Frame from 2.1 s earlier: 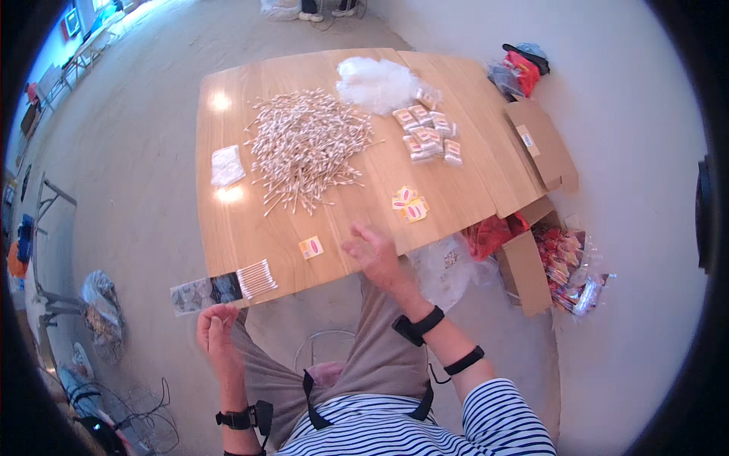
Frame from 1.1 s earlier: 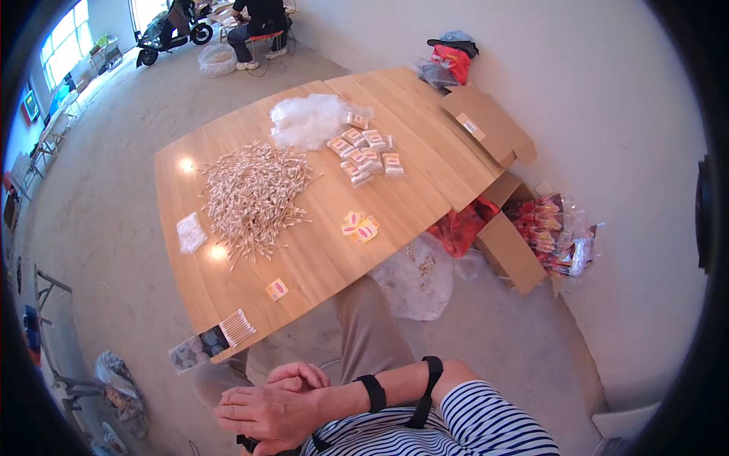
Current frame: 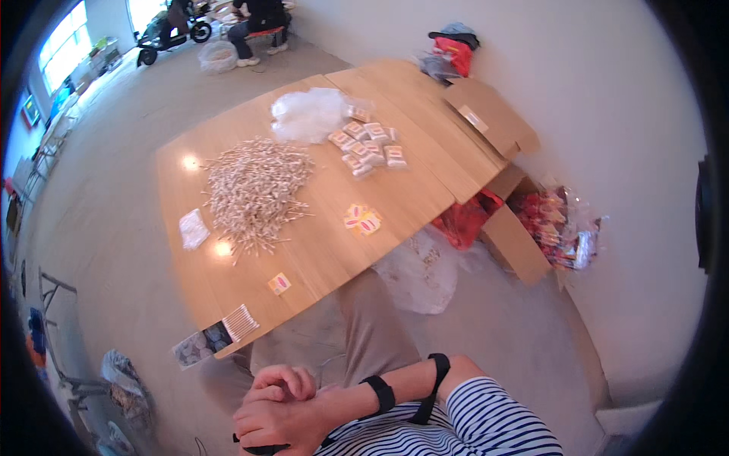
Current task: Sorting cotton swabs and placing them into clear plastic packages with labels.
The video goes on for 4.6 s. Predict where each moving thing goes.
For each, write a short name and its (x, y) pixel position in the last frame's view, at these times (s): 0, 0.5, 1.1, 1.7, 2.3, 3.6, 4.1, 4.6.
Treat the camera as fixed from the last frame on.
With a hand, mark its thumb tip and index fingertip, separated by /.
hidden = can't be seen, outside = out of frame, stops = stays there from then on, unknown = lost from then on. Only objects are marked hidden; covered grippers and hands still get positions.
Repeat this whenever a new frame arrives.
yellow paper label: (279, 284) (279, 284) (279, 284) (279, 284) hidden (296, 284) (249, 323) (243, 323)
left hand: (274, 393)/(295, 394) (293, 390)/(309, 392) unknown
right hand: outside/(245, 449) outside/(263, 451) unknown

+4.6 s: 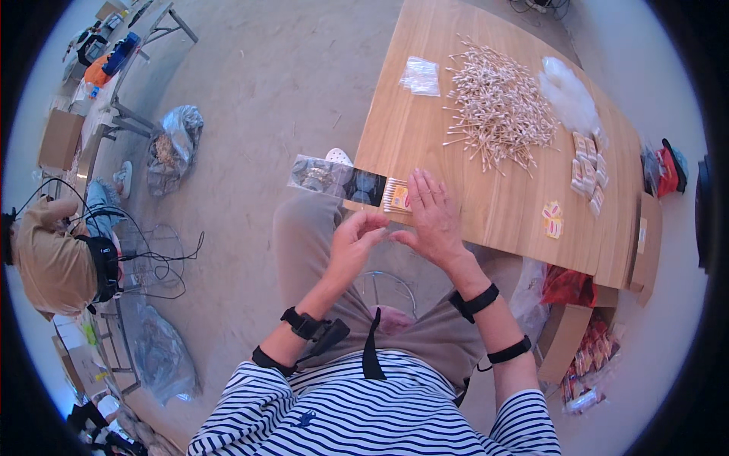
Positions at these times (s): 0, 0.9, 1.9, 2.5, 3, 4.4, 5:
yellow paper label: (402, 197) (400, 196) (399, 192) (398, 188) (398, 187) (394, 205) (383, 193)
bunch of cotton swabs: (398, 196) (396, 192) (396, 190) (393, 188) (394, 187) (390, 205) (379, 192)
left hand: (382, 231)/(383, 222) (395, 251)/(397, 205) (404, 254)/(401, 203) (404, 249)/(400, 202) unknown
right hand: (396, 233)/(414, 179) (398, 240)/(410, 185) (401, 227)/(410, 182) (402, 219)/(408, 181) (400, 220)/(408, 182) (383, 249)/(402, 197) (371, 233)/(393, 181)

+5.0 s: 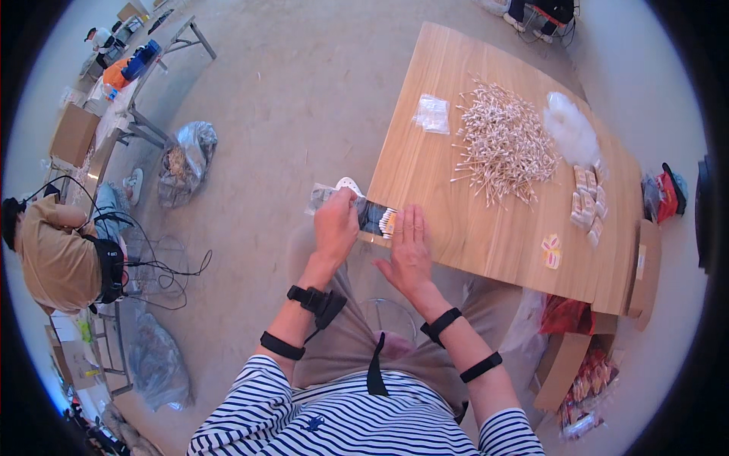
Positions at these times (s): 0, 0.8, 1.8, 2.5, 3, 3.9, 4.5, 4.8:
yellow paper label: (393, 223) hidden (358, 207) (357, 209) (370, 212) stops
bunch of cotton swabs: (390, 222) (362, 215) (355, 207) (354, 210) (369, 212) (361, 212) (369, 214) (369, 214)
left hand: (350, 205)/(352, 197) (352, 206)/(355, 199) (336, 220)/(336, 225) (346, 194)/(345, 192) stops
right hand: (379, 261)/(403, 212) (354, 252)/(370, 201) (353, 234)/(371, 189) (356, 233)/(368, 192) (368, 252)/(401, 204) (356, 245)/(381, 192) (386, 253)/(403, 225) (392, 238)/(396, 232)

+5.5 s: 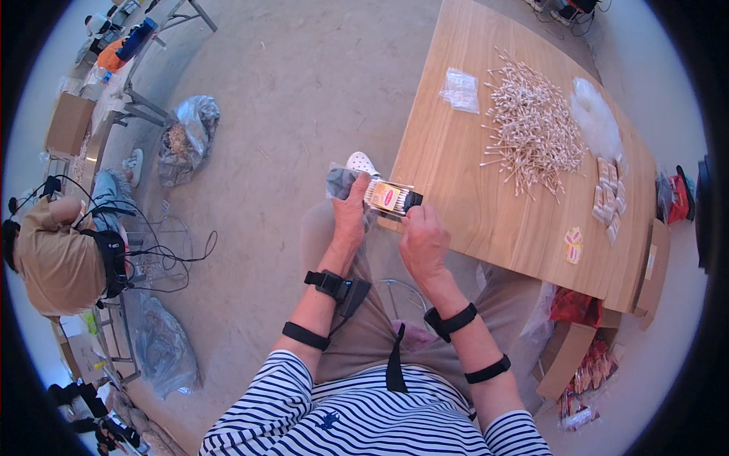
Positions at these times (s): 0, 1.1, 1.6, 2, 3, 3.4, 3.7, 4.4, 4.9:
bunch of cotton swabs: (388, 198) (381, 196) (385, 197) (382, 196) (374, 195) (376, 198) (389, 198) stops
right hand: (409, 224)/(412, 221) (381, 218)/(399, 179) (410, 194)/(408, 190) (403, 192)/(401, 188) (373, 226)/(385, 179) (377, 226)/(384, 178) (388, 232)/(419, 178) (383, 242)/(416, 191) (380, 251)/(410, 199)

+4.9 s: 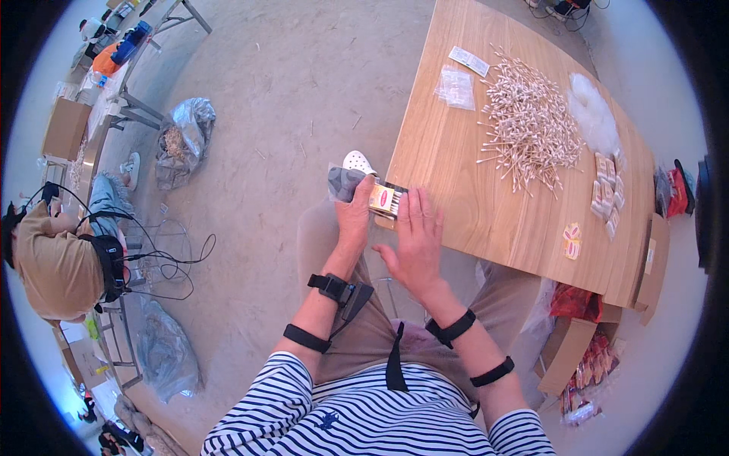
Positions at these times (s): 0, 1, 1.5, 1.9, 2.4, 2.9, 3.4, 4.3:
left hand: (369, 179)/(367, 176) (360, 180)/(360, 175) (352, 191)/(359, 194) (355, 194)/(361, 196) (362, 177)/(358, 172) stops
right hand: (378, 250)/(407, 197) (372, 232)/(386, 182) (375, 227)/(388, 179) (378, 225)/(388, 179) (379, 226)/(389, 180) (386, 242)/(414, 192) (386, 239)/(409, 190) (374, 244)/(398, 187)

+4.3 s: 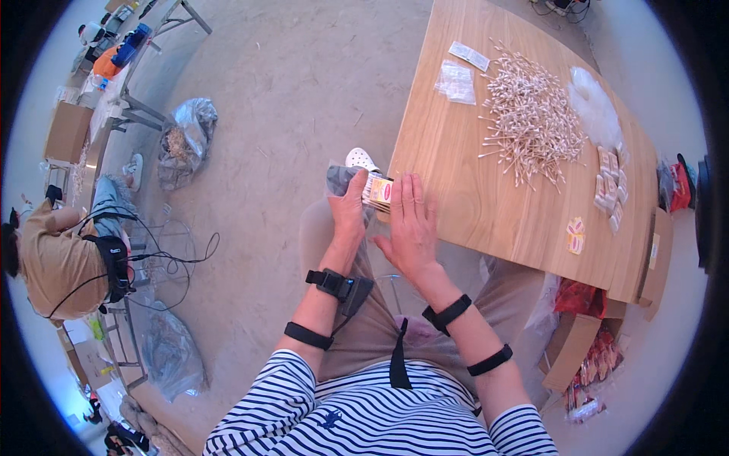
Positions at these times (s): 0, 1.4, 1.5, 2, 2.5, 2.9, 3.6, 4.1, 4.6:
clear plastic bag: (346, 182) (346, 183) (346, 183) (346, 182) (347, 184) (362, 192) stops
left hand: (362, 172)/(358, 169) (363, 173)/(361, 171) (361, 173)/(360, 171) (362, 172)/(358, 170) (352, 173)/(356, 176) (408, 259)/(412, 264) (443, 340)/(440, 340) (452, 338)/(454, 332) (445, 332)/(451, 326)
right hand: (376, 240)/(399, 182) (375, 244)/(405, 189) (374, 248)/(402, 191) (373, 241)/(398, 183) (408, 223)/(438, 182) (340, 337)/(358, 323) (369, 404)/(381, 381) (367, 401)/(377, 375) (367, 396)/(377, 369)

